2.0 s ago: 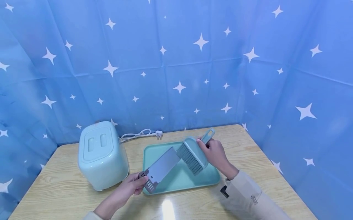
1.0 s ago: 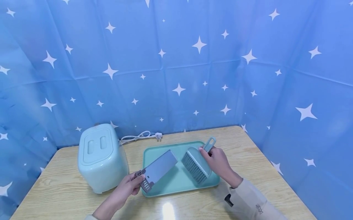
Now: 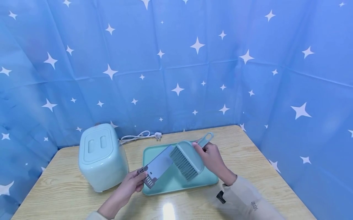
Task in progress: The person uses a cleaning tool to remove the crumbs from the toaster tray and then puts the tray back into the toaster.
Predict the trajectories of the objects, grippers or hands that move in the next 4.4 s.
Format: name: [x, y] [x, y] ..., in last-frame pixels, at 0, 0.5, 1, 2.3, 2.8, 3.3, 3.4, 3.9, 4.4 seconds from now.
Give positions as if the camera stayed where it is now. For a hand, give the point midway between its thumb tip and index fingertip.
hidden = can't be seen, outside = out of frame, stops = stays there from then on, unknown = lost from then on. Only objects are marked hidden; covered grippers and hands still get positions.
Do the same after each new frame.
teal hand brush: [190, 158] [178, 165] [174, 167] [187, 153] [191, 153] [192, 156] [192, 157] [194, 157] [196, 158]
left hand: [153, 174] [155, 173] [156, 176] [155, 177] [151, 177] [149, 176] [149, 176] [146, 173] [146, 174]
right hand: [197, 144] [185, 151] [182, 153] [195, 141] [200, 141] [201, 145] [201, 146] [202, 147] [205, 148]

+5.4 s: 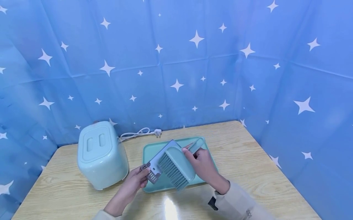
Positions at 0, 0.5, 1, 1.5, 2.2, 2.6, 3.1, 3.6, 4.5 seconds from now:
metal toaster crumb tray: [158, 162] [155, 166] [155, 168] [157, 169] [160, 170] [160, 170] [159, 168] [156, 164] [151, 160]
teal hand brush: [179, 165] [175, 167] [176, 166] [178, 160] [186, 152] [188, 151] [190, 152] [190, 153] [193, 155]
left hand: [155, 169] [157, 171] [157, 172] [156, 173] [156, 176] [155, 176] [152, 175] [149, 174] [144, 171]
right hand: [187, 151] [183, 154] [184, 153] [187, 148] [194, 141] [197, 139] [198, 140] [198, 142] [200, 144]

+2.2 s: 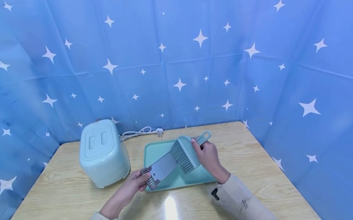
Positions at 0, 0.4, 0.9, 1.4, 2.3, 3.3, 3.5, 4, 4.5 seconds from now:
metal toaster crumb tray: [162, 169] [162, 170] [160, 168] [157, 164] [153, 160] [153, 160] [153, 160] [153, 162] [152, 163]
teal hand brush: [188, 152] [190, 151] [191, 152] [192, 154] [195, 155] [194, 169] [193, 177] [191, 196] [190, 207]
left hand: [157, 175] [157, 176] [153, 175] [151, 173] [146, 170] [145, 171] [145, 171] [143, 172] [143, 173]
right hand: [196, 141] [199, 139] [200, 140] [200, 142] [202, 144] [203, 155] [203, 160] [201, 174] [201, 194]

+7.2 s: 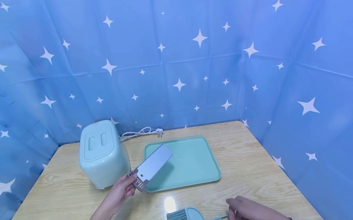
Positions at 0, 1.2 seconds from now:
metal toaster crumb tray: [151, 166] [143, 169]
left hand: [143, 177] [133, 180]

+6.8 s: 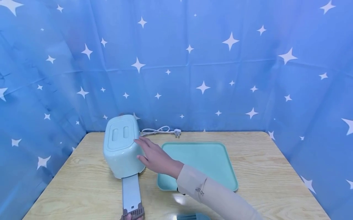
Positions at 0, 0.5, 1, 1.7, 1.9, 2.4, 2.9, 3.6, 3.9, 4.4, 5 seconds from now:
metal toaster crumb tray: hidden hidden hidden [130, 183] [130, 182] [130, 180] [132, 177] [131, 177] [131, 175] stops
right hand: [139, 148] [130, 150] [132, 152] [132, 152] [132, 152] [133, 152] [134, 152] [132, 148] stops

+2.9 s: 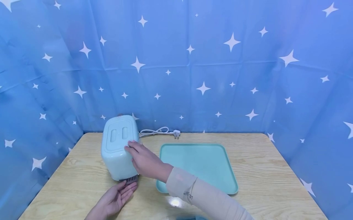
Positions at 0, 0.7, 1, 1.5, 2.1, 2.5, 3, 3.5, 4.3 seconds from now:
left hand: [133, 182] [133, 182] [133, 181] [129, 180] [131, 180] [133, 184] [122, 180] stops

